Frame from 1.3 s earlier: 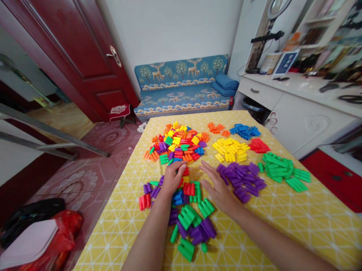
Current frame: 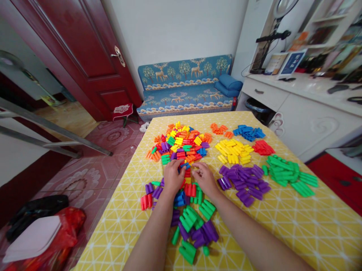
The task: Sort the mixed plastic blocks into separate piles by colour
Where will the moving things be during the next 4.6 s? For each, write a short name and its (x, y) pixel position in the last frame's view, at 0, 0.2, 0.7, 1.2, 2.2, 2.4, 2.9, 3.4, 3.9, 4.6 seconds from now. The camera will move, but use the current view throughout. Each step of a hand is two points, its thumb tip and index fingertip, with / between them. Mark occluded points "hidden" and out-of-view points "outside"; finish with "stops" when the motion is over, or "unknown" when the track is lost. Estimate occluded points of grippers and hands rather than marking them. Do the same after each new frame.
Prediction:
yellow plastic block: (188, 173) (189, 172) (189, 165) (189, 165) (191, 168) stops
left hand: (184, 166)/(184, 160) (185, 167)/(184, 158) (186, 168)/(186, 163) (188, 169)/(188, 164) (187, 169)/(189, 166) stops

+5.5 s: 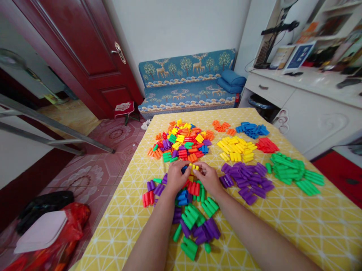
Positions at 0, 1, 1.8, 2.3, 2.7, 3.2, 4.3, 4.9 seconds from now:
yellow plastic block: (195, 168) (194, 168) (194, 169) (202, 161) (239, 139) (236, 142) hidden hidden
left hand: (190, 167)/(192, 165) (190, 167)/(192, 165) (190, 167)/(193, 164) (190, 166)/(192, 165) (190, 166)/(192, 166) (189, 165)/(191, 165) (194, 135)/(192, 129) (193, 151)/(194, 149)
right hand: (194, 170)/(193, 166) (194, 171)/(192, 166) (194, 171)/(192, 167) (206, 163)/(206, 157) (241, 138)/(241, 136) (208, 205)/(203, 180) (194, 163)/(193, 160) (202, 159)/(198, 158)

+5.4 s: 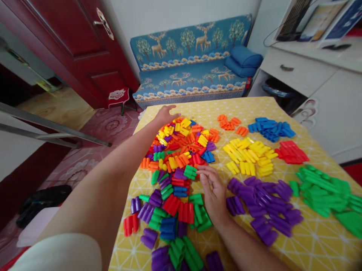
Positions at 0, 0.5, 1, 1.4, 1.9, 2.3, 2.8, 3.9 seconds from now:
heap of mixed-colour blocks: (181, 145) (185, 148) (181, 152) (176, 150) (181, 150) (177, 156) (185, 158) (181, 164)
left hand: (180, 115)/(176, 108) (186, 121)/(183, 121) (186, 146)/(186, 138) (175, 127)/(175, 122) (178, 134)/(175, 126) (180, 161)/(181, 153) (204, 124)/(200, 115) (225, 145)/(224, 137)

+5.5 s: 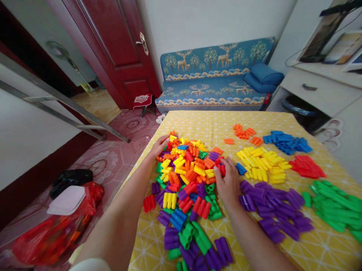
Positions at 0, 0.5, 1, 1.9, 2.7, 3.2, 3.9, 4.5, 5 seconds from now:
blue plastic block: (240, 169) (240, 169) (240, 169) hidden (242, 142) hidden hidden hidden hidden
left hand: (170, 138)/(171, 136) (200, 165)/(200, 154) (178, 166)/(175, 157) (202, 185)/(198, 166) (199, 182)/(199, 171) stops
right hand: (216, 167)/(220, 159) (217, 167)/(218, 159) (225, 171)/(221, 162) (206, 176)/(204, 161) (240, 147)/(243, 140) unknown

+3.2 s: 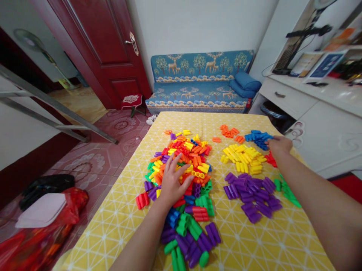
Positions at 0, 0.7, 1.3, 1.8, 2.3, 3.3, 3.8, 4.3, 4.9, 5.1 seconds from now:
blue plastic block: (193, 142) (193, 142) (189, 142) (189, 143) (268, 130) hidden hidden hidden hidden hidden
orange plastic block: hidden hidden hidden hidden (202, 149) (202, 150) (208, 139) (221, 137) (236, 135) hidden

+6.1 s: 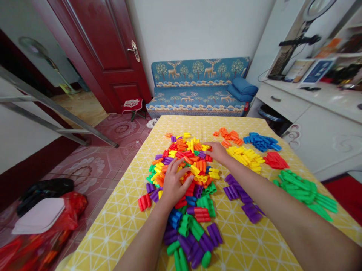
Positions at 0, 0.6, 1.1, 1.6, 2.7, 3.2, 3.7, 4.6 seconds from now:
yellow plastic block: (205, 148) (221, 145) (234, 151) hidden hidden hidden hidden hidden
orange plastic block: hidden (208, 150) (208, 150) (208, 150) (208, 150) (199, 149) (218, 137) (226, 142)
orange plastic block: hidden hidden hidden hidden (219, 140) (227, 143) hidden hidden
right hand: (205, 151)/(204, 144) (220, 148)/(221, 144) (240, 174)/(238, 166) (226, 186)/(224, 181) (215, 141)/(217, 135) (198, 151)/(194, 147) (216, 134)/(216, 135) (201, 157)/(197, 154)

